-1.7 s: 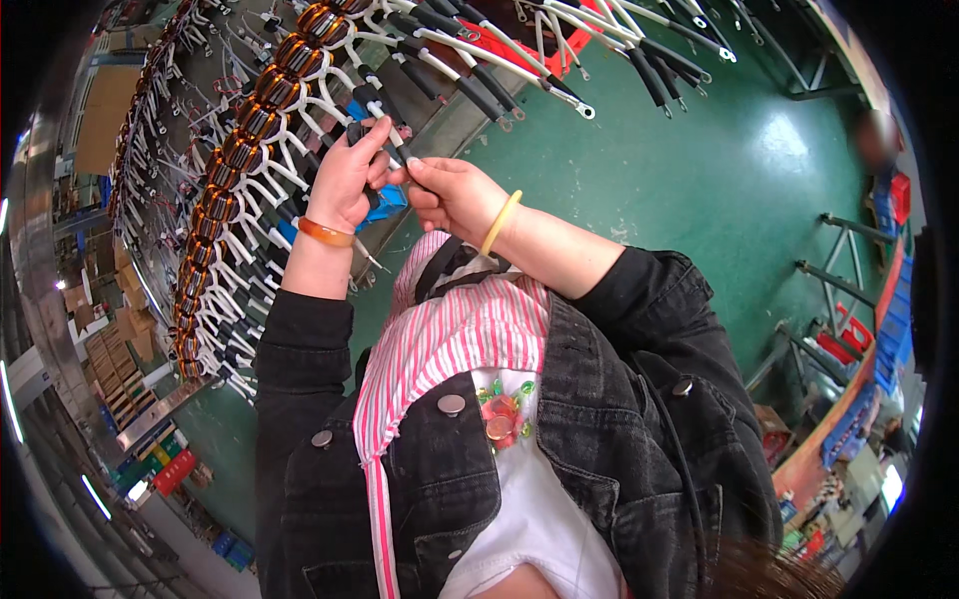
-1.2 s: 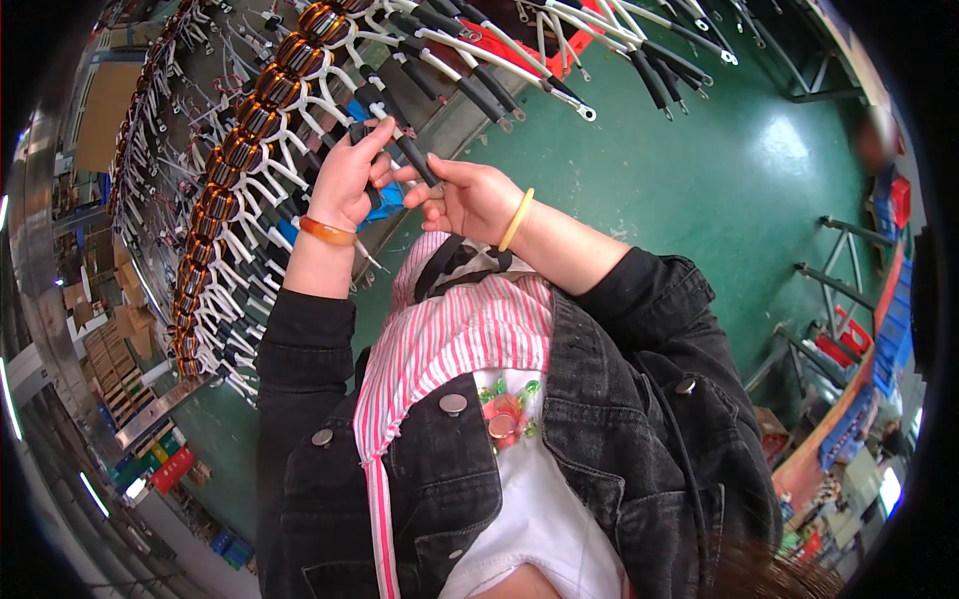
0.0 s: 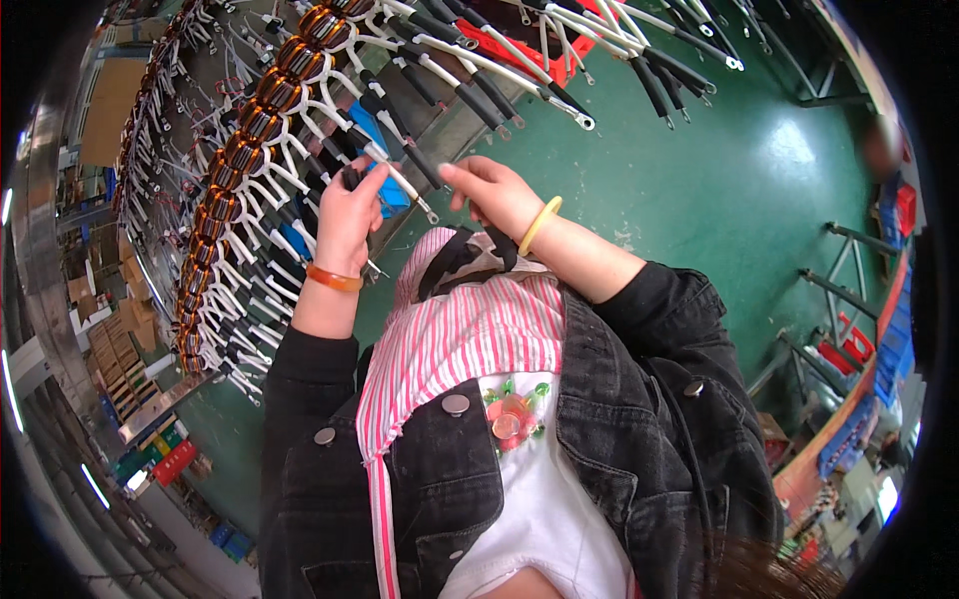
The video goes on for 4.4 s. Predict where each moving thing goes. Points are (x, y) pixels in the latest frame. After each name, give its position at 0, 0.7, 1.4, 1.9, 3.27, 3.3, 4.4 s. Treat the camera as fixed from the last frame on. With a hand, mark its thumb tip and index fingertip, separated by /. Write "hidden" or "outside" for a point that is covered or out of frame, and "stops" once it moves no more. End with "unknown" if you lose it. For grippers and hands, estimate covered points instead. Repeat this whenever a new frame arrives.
bunch of black sleeves: (351, 177) (336, 208) (359, 235) (348, 230) (381, 220) (380, 220) (368, 131)
black sleeve: (423, 165) (449, 140) (434, 158) stops
black sleeve: hidden hidden hidden hidden (426, 219) (427, 217) (422, 191)
white lead wire with ring terminal: (400, 138) (413, 114) (402, 127) stops
white lead wire with ring terminal: hidden (367, 145) (367, 145) (367, 145) (367, 145) (367, 145) (387, 144)
white lead wire with ring terminal: (396, 175) (359, 202) stops
left hand: (383, 165)/(379, 159) (361, 202)/(356, 197) (336, 190)/(369, 190) (321, 193)/(344, 192) (418, 224)/(424, 214) (418, 221)/(424, 212) (362, 138)/(370, 123)
right hand: (446, 166)/(447, 190) (465, 160)/(474, 166) (387, 265)/(398, 259) (380, 254)/(389, 246) (458, 240)/(449, 242) (450, 242)/(445, 236) (417, 201)/(415, 200)

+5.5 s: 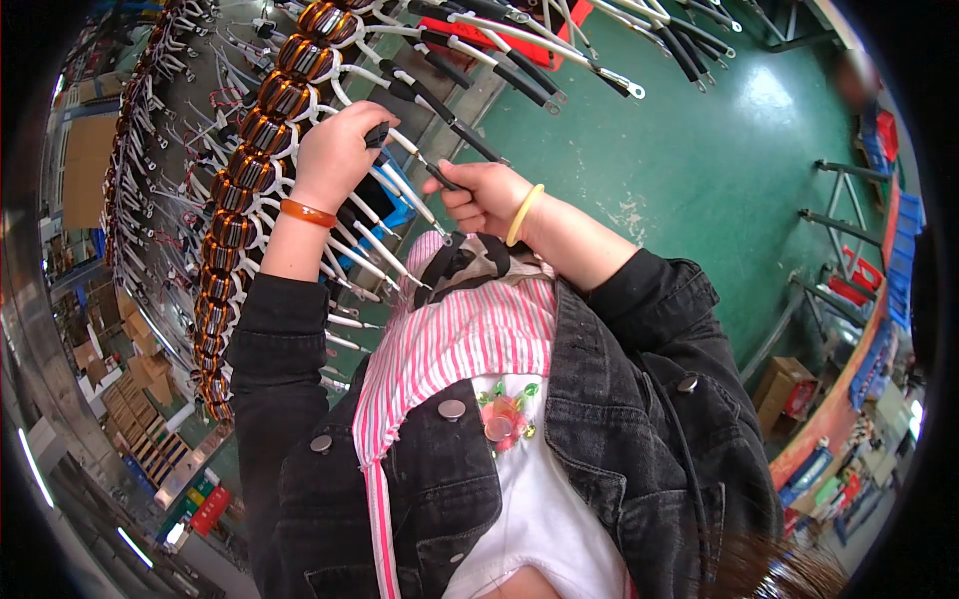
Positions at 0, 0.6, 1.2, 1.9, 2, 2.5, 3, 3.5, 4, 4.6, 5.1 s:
bunch of black sleeves: (376, 135) (376, 133) (374, 135) (372, 136) (368, 133) (364, 129) (363, 128) (382, 202) (452, 242) (466, 244) (491, 243)
black sleeve: (442, 177) (429, 159) (425, 151) (417, 155) (417, 152) (403, 145) stops
white lead wire with ring terminal: (403, 142) (403, 138) (401, 136) (391, 132) (389, 129) stops
right hand: (442, 163)/(427, 190) (426, 146)/(420, 173) (412, 161)/(431, 155) (414, 176)/(422, 175) (419, 179)/(427, 169) (428, 149)/(412, 171) (423, 154)/(414, 171) (454, 195)/(457, 191) (461, 228)/(464, 218) (501, 230)/(499, 212) (521, 246)/(517, 226)

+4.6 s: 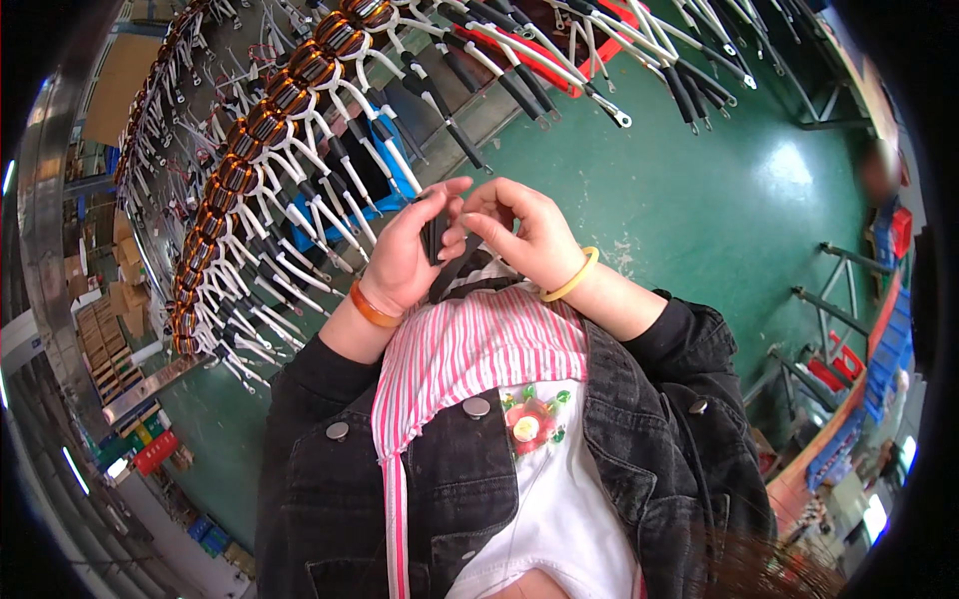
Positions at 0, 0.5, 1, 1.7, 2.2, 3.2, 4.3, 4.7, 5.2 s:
bunch of black sleeves: (436, 232) (462, 238) (447, 227) (396, 232) (382, 234) (401, 177) (392, 174) stops
black sleeve: hidden hidden (460, 236) (414, 223) (418, 220) (459, 232) (452, 238) (451, 225) (442, 214)
white lead wire with ring terminal: (405, 168) (405, 168) (405, 168) (405, 168) (405, 168) (420, 191) stops
left hand: (440, 198)/(464, 185) (452, 200)/(479, 202) (438, 193)/(465, 201) (426, 237)/(417, 227) (406, 245)/(414, 246) (395, 182)/(412, 165) (409, 174)/(413, 160) stops
right hand: (469, 224)/(472, 208) (486, 244)/(485, 225) (481, 235)/(490, 224) (425, 233)/(428, 222) (416, 228)/(415, 211) (456, 236)/(457, 242) (445, 212)/(425, 230) (426, 218)/(436, 227) (422, 213)/(437, 232)

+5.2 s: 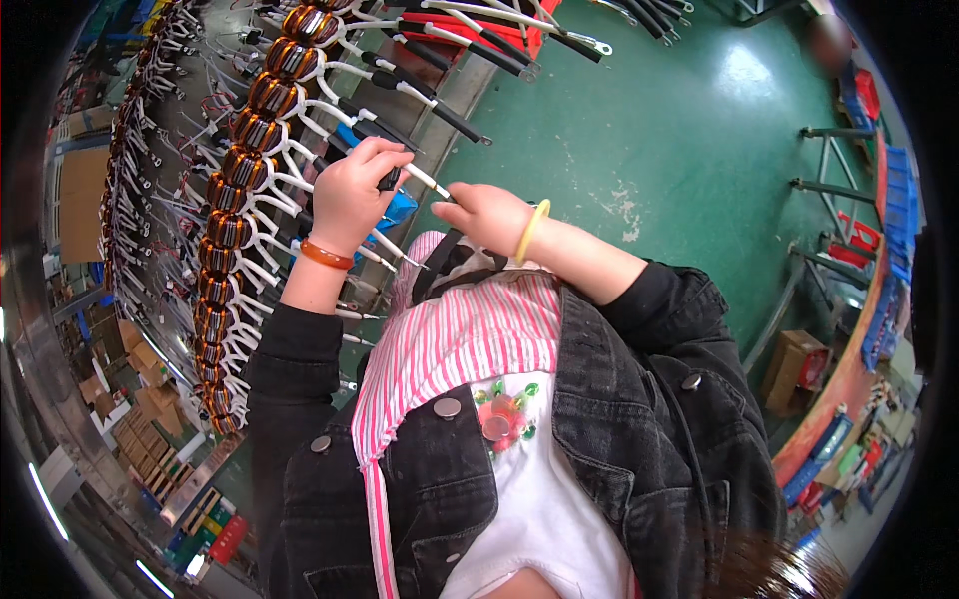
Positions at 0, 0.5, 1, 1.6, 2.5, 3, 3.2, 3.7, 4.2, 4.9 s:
bunch of black sleeves: (388, 178) (387, 178) (386, 180) (385, 178) (380, 175) (370, 165) (370, 166) (368, 165) (334, 170) (360, 172)
black sleeve: (453, 201) (446, 195) (447, 198) (446, 195) (436, 189) (422, 180) (419, 177) (416, 177) (422, 178) (448, 160)
white lead wire with ring terminal: (423, 177) (422, 176) (420, 176) (418, 173) (405, 165) (392, 156) (390, 154) (389, 156) (385, 150) (407, 138)
white lead wire with ring terminal: hidden hidden hidden hidden hidden hidden hidden hidden (362, 165) (382, 170)
left hand: (405, 172)/(407, 156) (405, 171)/(407, 158) (404, 172)/(406, 158) (403, 170)/(404, 157) (385, 168)/(397, 152) (374, 159)/(387, 141) (374, 158)/(387, 140) (368, 164)/(388, 142) (336, 175)/(345, 146) (356, 180)/(367, 154)
right hand: (432, 206)/(453, 221) (437, 202)/(447, 205) (440, 178)/(429, 202) (438, 172)/(432, 202) (418, 168)/(411, 191) (423, 155)/(399, 182) (423, 170)/(406, 188) (421, 172)/(404, 192) (460, 160)/(450, 199) (456, 173)/(454, 178)

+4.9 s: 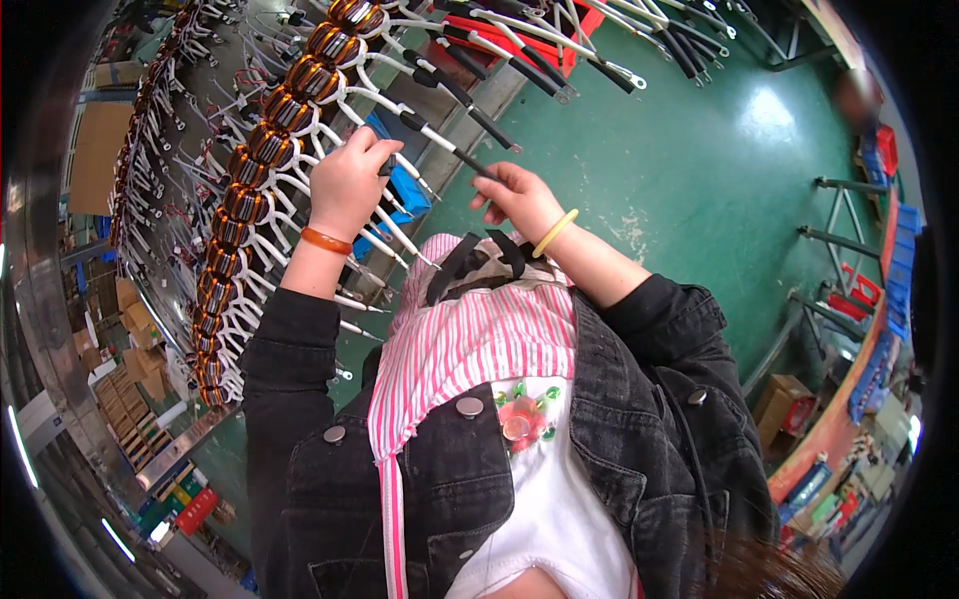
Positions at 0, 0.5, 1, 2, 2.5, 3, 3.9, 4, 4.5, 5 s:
bunch of black sleeves: (387, 165) (382, 194) (433, 227) (402, 225) (417, 236) (392, 166) (382, 165) stops
black sleeve: (477, 166) (455, 176) stops
black sleeve: hidden hidden hidden (423, 212) (442, 208) (455, 221) (433, 200) (424, 187) (426, 181) (416, 178)
left hand: (381, 172)/(396, 149) (407, 185)/(416, 168) (421, 188)/(452, 198) (433, 222)/(425, 202) (446, 236)/(434, 222) (384, 170)/(401, 150) (382, 170)/(398, 148) (380, 169)/(398, 149) (382, 167)/(400, 148) (386, 162)/(396, 149)
right hand: (479, 180)/(477, 184) (509, 188)/(519, 195) (442, 247)/(449, 218) (439, 228)/(440, 201) (442, 216)/(449, 211) (450, 222)/(450, 225) (435, 189)/(422, 210) (428, 173)/(413, 193) (421, 181)/(421, 186) (411, 183)/(422, 188)

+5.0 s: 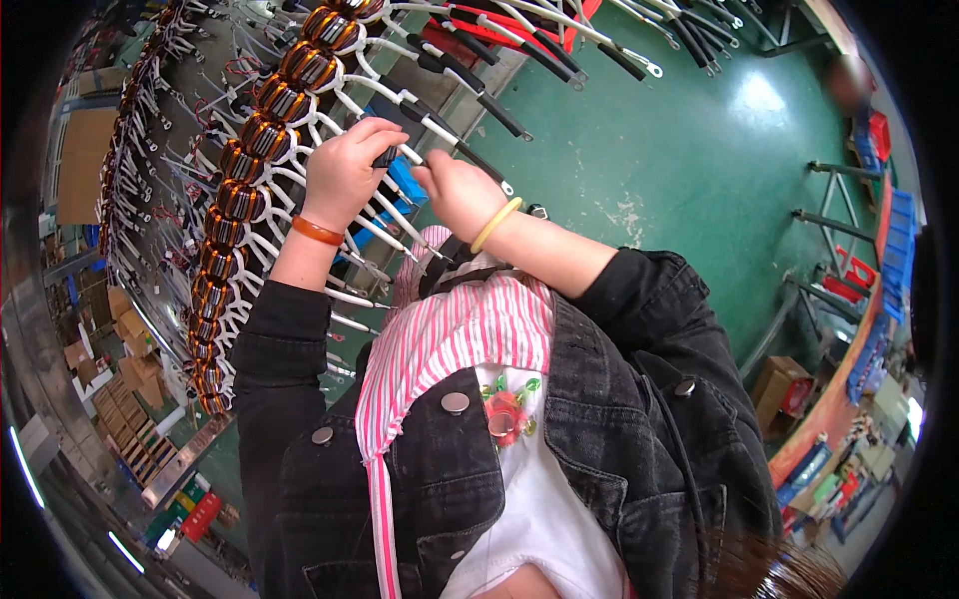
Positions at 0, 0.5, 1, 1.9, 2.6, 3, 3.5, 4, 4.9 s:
bunch of black sleeves: (384, 156) (385, 154) (377, 147) (365, 158) (371, 153) (358, 188) (423, 242) (425, 236) (410, 242)
white lead wire with ring terminal: (411, 154) (408, 148) (401, 138) stops
left hand: (391, 150)/(402, 136) (389, 152)/(403, 135) (372, 150)/(393, 128) (358, 165)/(366, 147) (373, 157)/(378, 138) (388, 188)/(402, 163) (411, 200)/(448, 195) (417, 207)/(442, 199) (443, 237)/(432, 216)
right hand: (417, 172)/(428, 177) (410, 159)/(409, 180) (440, 157)/(414, 178) (450, 189)/(437, 229) (447, 202)/(432, 221) (452, 210)/(451, 220) (430, 235)/(442, 232) (436, 224)/(440, 214) (442, 224)/(444, 211)

